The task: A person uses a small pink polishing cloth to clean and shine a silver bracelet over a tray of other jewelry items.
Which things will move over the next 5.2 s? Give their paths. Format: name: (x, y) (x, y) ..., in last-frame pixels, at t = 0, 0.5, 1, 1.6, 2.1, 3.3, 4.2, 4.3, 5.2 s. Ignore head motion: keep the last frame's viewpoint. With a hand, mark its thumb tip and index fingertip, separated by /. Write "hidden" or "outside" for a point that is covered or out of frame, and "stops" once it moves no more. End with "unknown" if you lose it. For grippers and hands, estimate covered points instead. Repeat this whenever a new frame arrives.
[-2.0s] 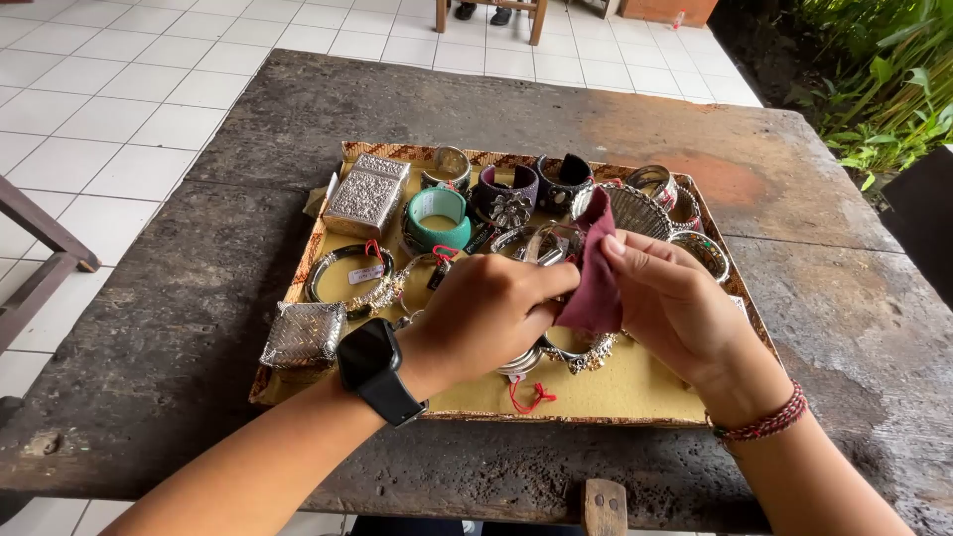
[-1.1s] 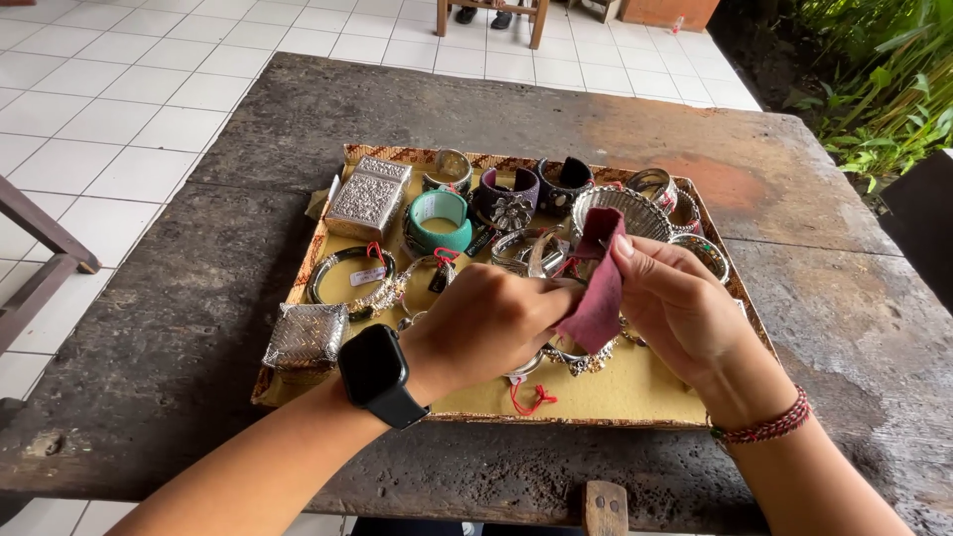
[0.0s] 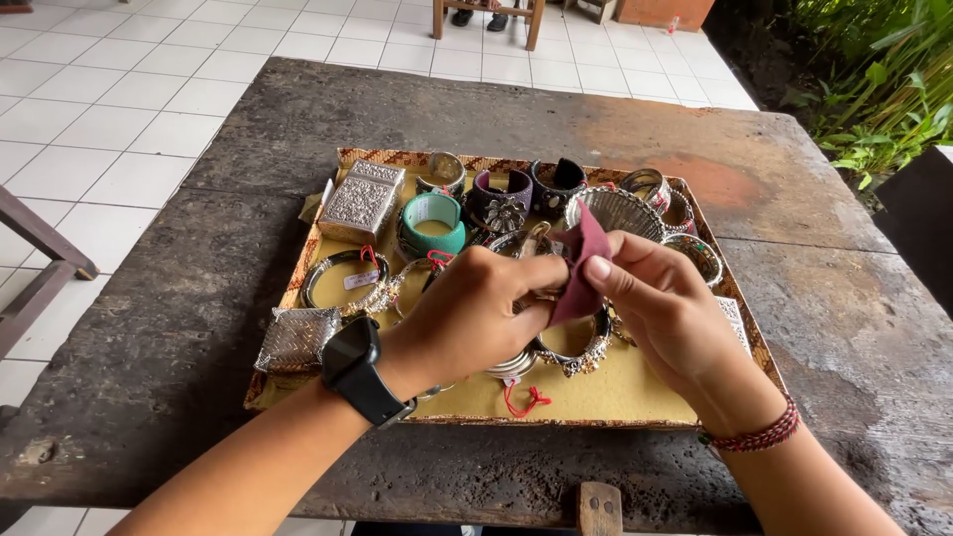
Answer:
pink polishing cloth: (582, 265) (582, 259) (595, 286) (587, 299) (593, 282) (587, 301) (577, 267) (584, 267) (588, 229)
silver cuff bracelet: (545, 250) (544, 253) (551, 258) (551, 255) (548, 253) (547, 252) (545, 256) (557, 249) (570, 192)
left hand: (559, 305)/(573, 293) (555, 296)/(569, 292) (539, 308)/(564, 305) (535, 307)/(568, 307) (558, 305)/(578, 289) (535, 304)/(570, 300) (560, 286)/(552, 267) (554, 289)/(554, 270) (567, 222)/(562, 218)
right hand: (590, 265)/(581, 277) (583, 254)/(568, 267) (610, 243)/(583, 269) (610, 251)/(601, 284) (599, 257)/(594, 267) (609, 253)/(590, 270) (566, 255)/(560, 260) (574, 247)/(564, 257) (590, 212)/(578, 183)

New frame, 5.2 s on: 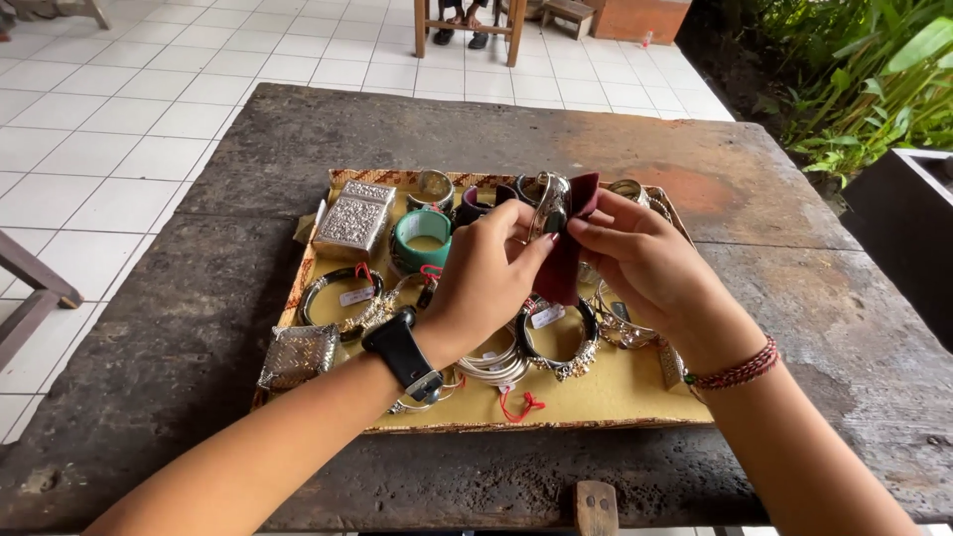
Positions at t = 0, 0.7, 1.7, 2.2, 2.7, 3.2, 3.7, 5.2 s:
pink polishing cloth: (567, 243) (580, 248) (534, 235) (535, 236) (570, 238) (571, 249) (579, 259) (564, 283)
silver cuff bracelet: (549, 208) (546, 238) (523, 255) (535, 246) (545, 238) (540, 237) (538, 241) (554, 239)
left hand: (548, 237)/(543, 233) (538, 263)/(535, 261) (546, 251)/(553, 240) (543, 263)/(549, 252) (550, 264)/(550, 266) (546, 260)/(546, 264) (541, 268)/(540, 270) (560, 285)/(567, 284)
right hand: (569, 227)/(556, 200) (587, 238)/(570, 223) (571, 254)/(545, 237) (570, 259)/(544, 243) (593, 245)/(575, 219) (577, 233)/(569, 226) (599, 235)/(584, 226) (561, 257)/(557, 257)

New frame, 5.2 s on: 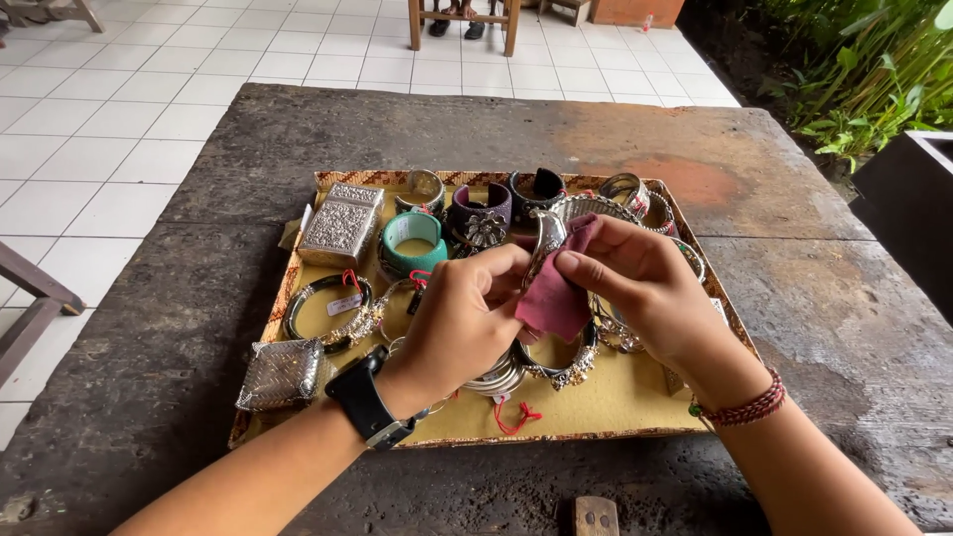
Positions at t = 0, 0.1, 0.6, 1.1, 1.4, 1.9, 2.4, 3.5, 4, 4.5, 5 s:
pink polishing cloth: (557, 289) (546, 291) (553, 290) (541, 284) (543, 282) (543, 285) (547, 279) (555, 267) (562, 273) (612, 212) (576, 207)
silver cuff bracelet: (545, 243) (555, 236) (549, 243) (549, 236) (518, 263) (545, 238) (514, 265) (520, 251) (513, 257) (563, 244) (551, 251)
left hand: (553, 292)/(560, 291) (547, 307)/(560, 299) (541, 302)/(546, 300) (531, 300)/(538, 304) (528, 313)/(521, 334) (526, 301)/(535, 300) (533, 313)/(525, 329) (508, 299)/(523, 297) (518, 296)/(521, 300) (554, 293)/(552, 282) (535, 258)/(553, 265)
right hand: (554, 261)/(550, 261) (548, 272)/(553, 276) (548, 262)/(545, 269) (550, 259)/(548, 271) (547, 240)/(548, 277) (544, 255)/(547, 266) (541, 235)/(527, 263) (534, 268)/(532, 252) (559, 234)/(554, 258) (650, 190)/(620, 194) (596, 213)/(556, 198)

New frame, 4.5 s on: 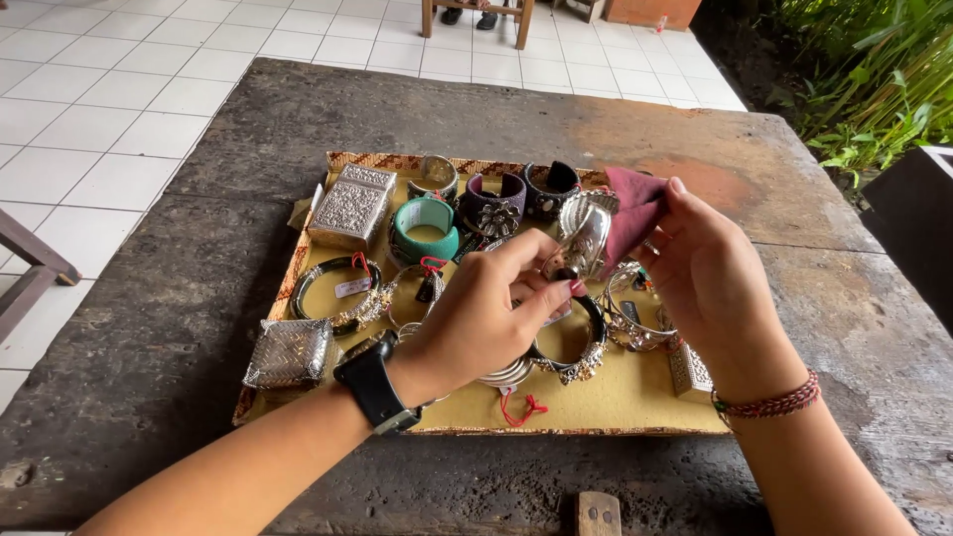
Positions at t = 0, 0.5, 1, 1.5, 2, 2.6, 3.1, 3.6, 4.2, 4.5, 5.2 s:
pink polishing cloth: (631, 208) (603, 199) (564, 255) (576, 249) (580, 244) (587, 268) (589, 259) (603, 264) (610, 252) (609, 270) (603, 258)
silver cuff bracelet: (584, 237) (571, 243) (543, 260) (551, 253) (559, 254) (564, 248) (559, 246) (569, 256) (574, 251) (574, 245) (574, 238)
left hand: (573, 286)/(570, 275) (555, 249)/(572, 258) (544, 260)/(574, 266) (544, 252)/(563, 264) (554, 259)/(575, 262) (552, 251)/(568, 265) (546, 247)/(559, 238) (549, 257)/(570, 243) (553, 257)/(577, 252) (557, 271)/(577, 253) (544, 251)/(566, 251)
right hand: (672, 187)/(642, 190) (623, 207)/(582, 189) (584, 254)/(562, 218) (588, 243)/(566, 213) (580, 233)/(580, 234) (593, 229)/(590, 226) (589, 243)/(586, 229) (610, 264)/(582, 235) (621, 251)/(600, 257) (601, 246)/(590, 246) (610, 234)/(592, 227)

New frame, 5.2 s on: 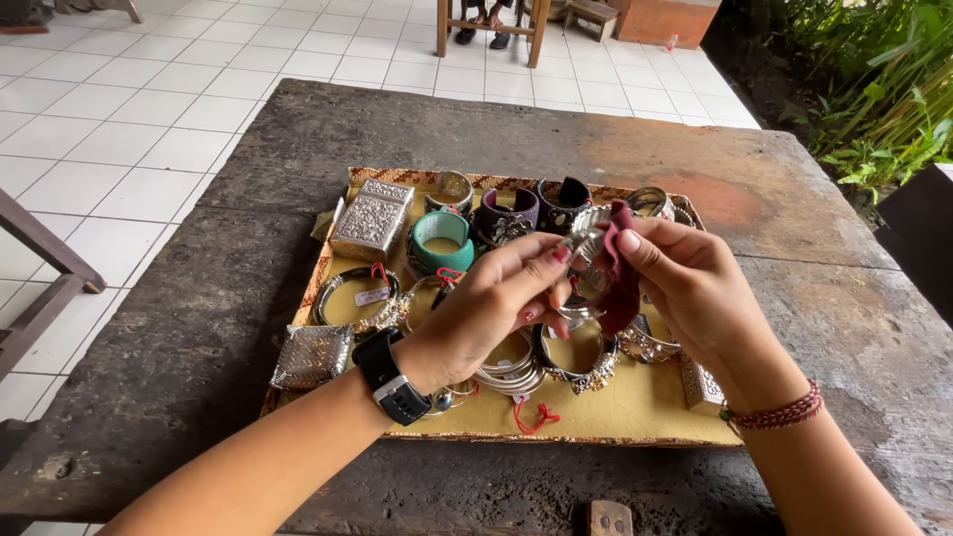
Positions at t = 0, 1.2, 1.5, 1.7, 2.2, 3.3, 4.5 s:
pink polishing cloth: (618, 271) (629, 267) (627, 265) (640, 270) (641, 256) (614, 258) (591, 278)
silver cuff bracelet: (590, 250) (594, 259) (592, 247) (575, 242) (569, 243) (571, 252) (562, 295)
left hand: (561, 262)/(582, 263) (568, 262)/(589, 265) (583, 290)/(589, 284) (580, 278)/(563, 280) (571, 271)/(557, 282) (575, 279)/(575, 290) (566, 313)/(563, 320)
right hand: (624, 247)/(607, 240) (634, 239)/(603, 229) (640, 224)/(613, 222) (654, 212)/(591, 233) (649, 238)/(622, 236) (628, 256)/(600, 235) (599, 276)/(595, 283)

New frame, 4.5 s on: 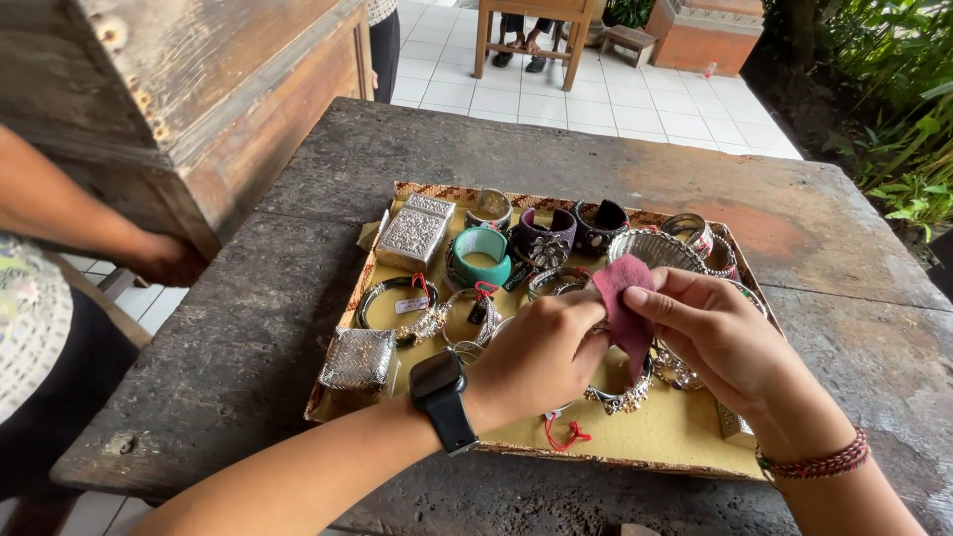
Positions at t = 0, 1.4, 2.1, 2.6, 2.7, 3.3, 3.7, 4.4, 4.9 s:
pink polishing cloth: (627, 301) (647, 287) (648, 289) (638, 276) (638, 281) (630, 286) (618, 284) (651, 283) (654, 274)
silver cuff bracelet: (599, 316) (615, 300) (619, 301) (601, 298) (600, 291) (578, 289) (579, 275) stops
left hand: (602, 334)/(598, 341) (620, 333)/(630, 324) (619, 338)/(626, 327) (614, 326)/(607, 324) (610, 326)/(612, 316) (580, 319)/(591, 314) (587, 311)/(591, 306) (595, 322)/(592, 308) (582, 322)/(588, 309)
right hand: (635, 300)/(630, 306) (638, 275)/(637, 278) (635, 264)/(638, 279) (607, 293)/(613, 248) (613, 286)/(614, 257) (624, 287)/(615, 273) (632, 281)/(597, 287) (650, 263)/(637, 256) (637, 275)/(630, 265)

